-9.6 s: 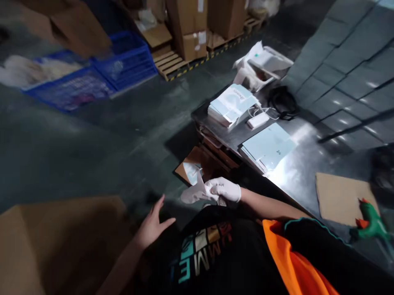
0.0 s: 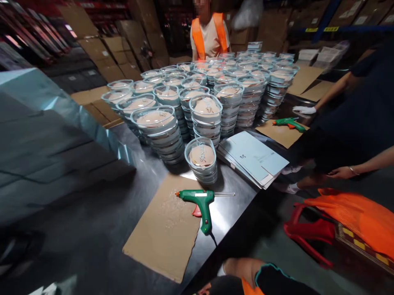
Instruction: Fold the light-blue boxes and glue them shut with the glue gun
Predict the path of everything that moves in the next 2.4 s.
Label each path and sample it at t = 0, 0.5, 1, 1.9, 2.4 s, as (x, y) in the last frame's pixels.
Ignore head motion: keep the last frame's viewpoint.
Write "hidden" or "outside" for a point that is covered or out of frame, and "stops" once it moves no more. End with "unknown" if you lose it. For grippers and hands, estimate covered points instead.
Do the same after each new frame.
green hot glue gun: (200, 202) (200, 202) (197, 201) (192, 199) hidden

